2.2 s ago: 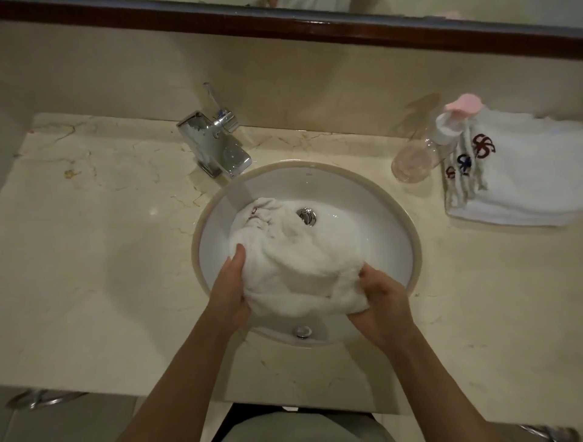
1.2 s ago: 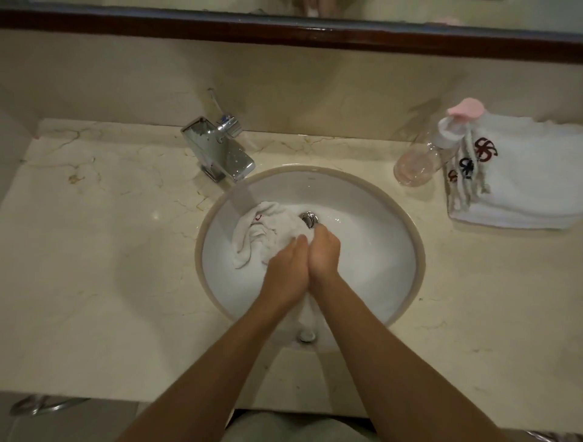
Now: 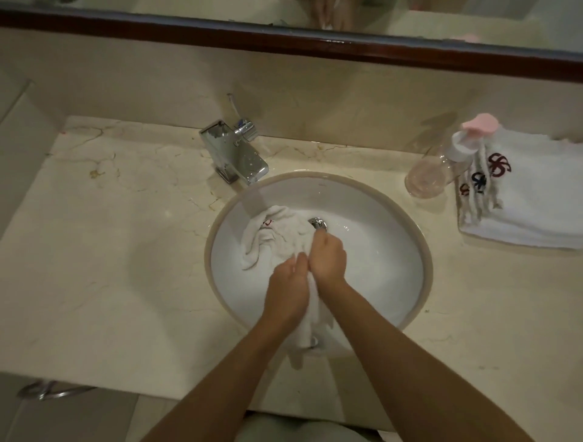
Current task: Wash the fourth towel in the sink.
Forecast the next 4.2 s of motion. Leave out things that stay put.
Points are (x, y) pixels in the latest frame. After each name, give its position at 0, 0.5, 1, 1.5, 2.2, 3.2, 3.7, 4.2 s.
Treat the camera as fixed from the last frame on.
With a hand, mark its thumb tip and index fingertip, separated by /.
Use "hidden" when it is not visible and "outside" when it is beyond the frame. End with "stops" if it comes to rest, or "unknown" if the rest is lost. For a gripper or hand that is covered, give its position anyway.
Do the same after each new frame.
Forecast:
white towel with red emblem: (287, 242) (300, 256) (285, 244) (282, 248) (300, 270) (284, 300) (311, 276) (299, 281)
left hand: (300, 247)/(311, 258) (291, 275)/(288, 286) (298, 263)/(312, 275) (269, 247)/(276, 252) (274, 281)/(284, 284) (273, 244)/(296, 265) (290, 266)/(294, 263) (299, 267)/(308, 275)
right hand: (323, 235)/(308, 249) (356, 252)/(330, 240) (304, 257)/(306, 279) (295, 259)/(290, 273) (367, 255)/(343, 256) (295, 259)/(292, 281) (333, 233)/(325, 238) (308, 256)/(310, 272)

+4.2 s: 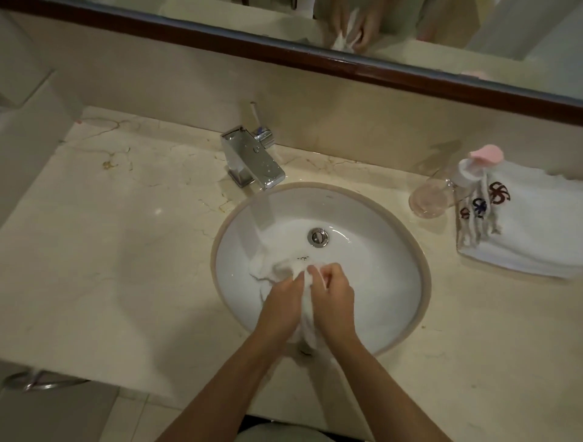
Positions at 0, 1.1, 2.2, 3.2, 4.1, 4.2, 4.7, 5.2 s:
white towel with red emblem: (304, 287) (311, 300) (315, 289) (319, 281) (315, 284) (314, 278) (311, 285) (308, 281)
left hand: (305, 274)/(313, 283) (272, 285)/(297, 277) (302, 246)/(312, 279) (280, 295)/(291, 286) (312, 263)/(321, 278) (311, 261)/(314, 273) (280, 270)/(295, 271) (302, 243)/(311, 251)
right hand: (315, 264)/(316, 279) (342, 310)/(353, 301) (318, 246)/(306, 255) (337, 264)/(325, 266) (321, 238)/(312, 248) (305, 243)/(305, 250) (342, 264)/(332, 255) (316, 232)/(305, 242)

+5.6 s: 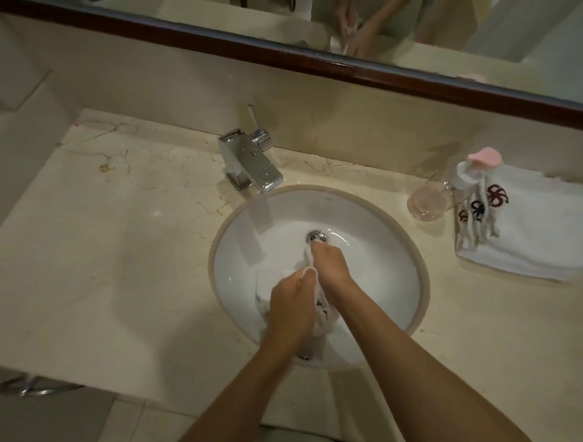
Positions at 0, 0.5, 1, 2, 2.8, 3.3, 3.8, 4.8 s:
white towel with red emblem: (319, 301) (308, 256) (315, 298) (328, 299) (302, 280) (307, 312) (314, 311) (316, 312)
left hand: (304, 267)/(313, 291) (278, 257)/(271, 216) (259, 268)/(256, 268) (290, 306)/(261, 281) (305, 265)/(301, 283) (311, 269)/(315, 299) (294, 280)/(313, 301) (311, 262)/(317, 295)
right hand: (312, 241)/(307, 255) (359, 209)/(349, 210) (367, 295)/(369, 290) (394, 260)/(362, 263) (307, 266)/(304, 265) (327, 255)/(325, 256) (336, 307)/(329, 305) (330, 253)/(306, 271)

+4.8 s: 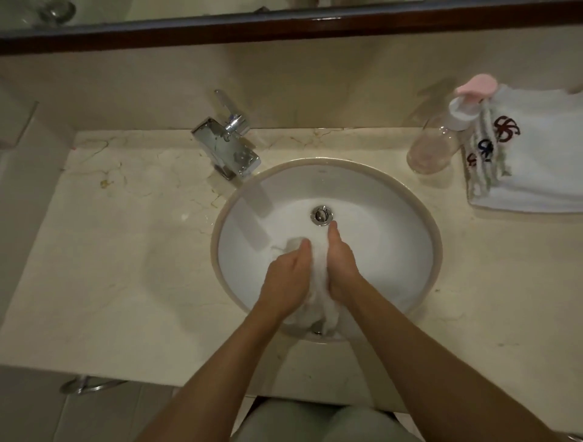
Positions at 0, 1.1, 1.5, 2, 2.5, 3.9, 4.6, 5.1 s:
white towel with red emblem: (317, 287) (314, 277) (290, 273) (314, 276) (315, 267) (316, 272) (309, 285) (295, 279)
left hand: (302, 239)/(315, 271) (295, 231)/(310, 249) (277, 226)/(285, 239) (301, 239)/(308, 263) (290, 250)/(291, 277) (311, 242)/(316, 269) (276, 262)/(300, 262) (278, 224)/(298, 240)
right hand: (326, 226)/(304, 248) (314, 211)/(306, 233) (292, 224)/(282, 235) (327, 217)/(316, 226) (362, 224)/(340, 231) (332, 227)/(325, 236) (339, 268)/(319, 268) (291, 236)/(288, 255)

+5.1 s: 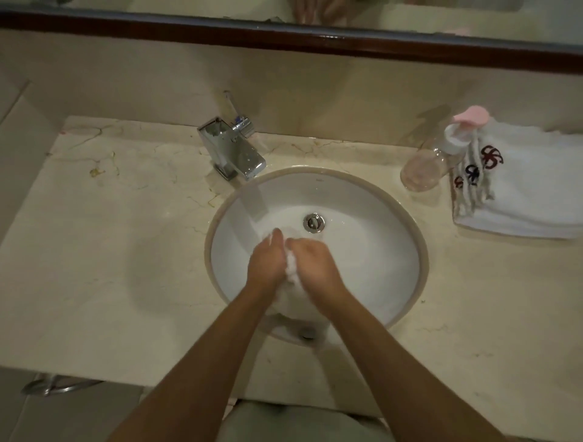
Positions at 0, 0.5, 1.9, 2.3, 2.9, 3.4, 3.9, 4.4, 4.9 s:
white towel with red emblem: (291, 283) (310, 284) (309, 262) (308, 252) (310, 266) (300, 261) (314, 272) (301, 252) (294, 269)
left hand: (278, 228)/(295, 245) (297, 237)/(307, 263) (299, 240)/(304, 256) (295, 227)/(308, 240) (260, 238)/(276, 243) (259, 213)/(287, 226) (304, 238)/(315, 239) (276, 239)/(279, 251) (288, 251)/(300, 269)
right hand: (290, 240)/(287, 259) (321, 214)/(318, 231) (320, 219)/(307, 225) (325, 208)/(315, 216) (336, 269)/(337, 256) (341, 240)/(314, 235) (322, 199)/(311, 212) (362, 204)/(322, 208) (301, 255)/(303, 271)

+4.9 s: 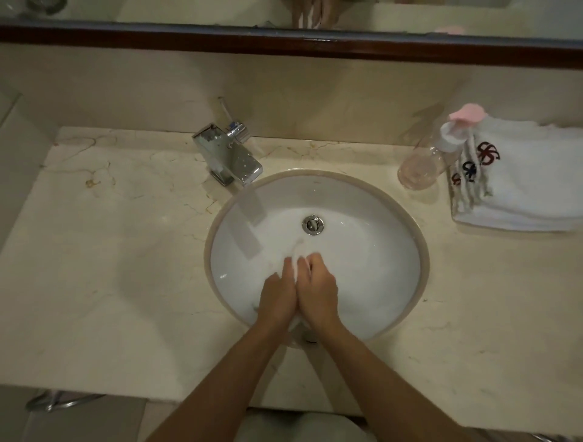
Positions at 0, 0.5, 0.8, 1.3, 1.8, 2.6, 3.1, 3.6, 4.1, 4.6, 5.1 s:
white towel with red emblem: (295, 273) (319, 264) (312, 297) (315, 280) (298, 274) (310, 270) (293, 262) (312, 281) (321, 280) (317, 298) (312, 270)
left hand: (288, 255)/(301, 273) (311, 246)/(312, 238) (262, 278)/(272, 280) (259, 287)/(275, 275) (310, 251)/(318, 269) (281, 250)/(287, 264) (286, 250)/(305, 259) (296, 248)/(302, 274) (280, 271)/(294, 273) (314, 252)/(320, 278) (282, 232)/(294, 250)
right hand: (301, 259)/(303, 275) (338, 197)/(335, 213) (351, 290)/(351, 291) (370, 278)/(385, 272) (324, 241)/(317, 258) (363, 230)/(339, 229) (308, 254)/(298, 265) (317, 241)/(302, 254) (363, 260)/(346, 255) (334, 242)/(334, 258) (332, 213)/(314, 224)

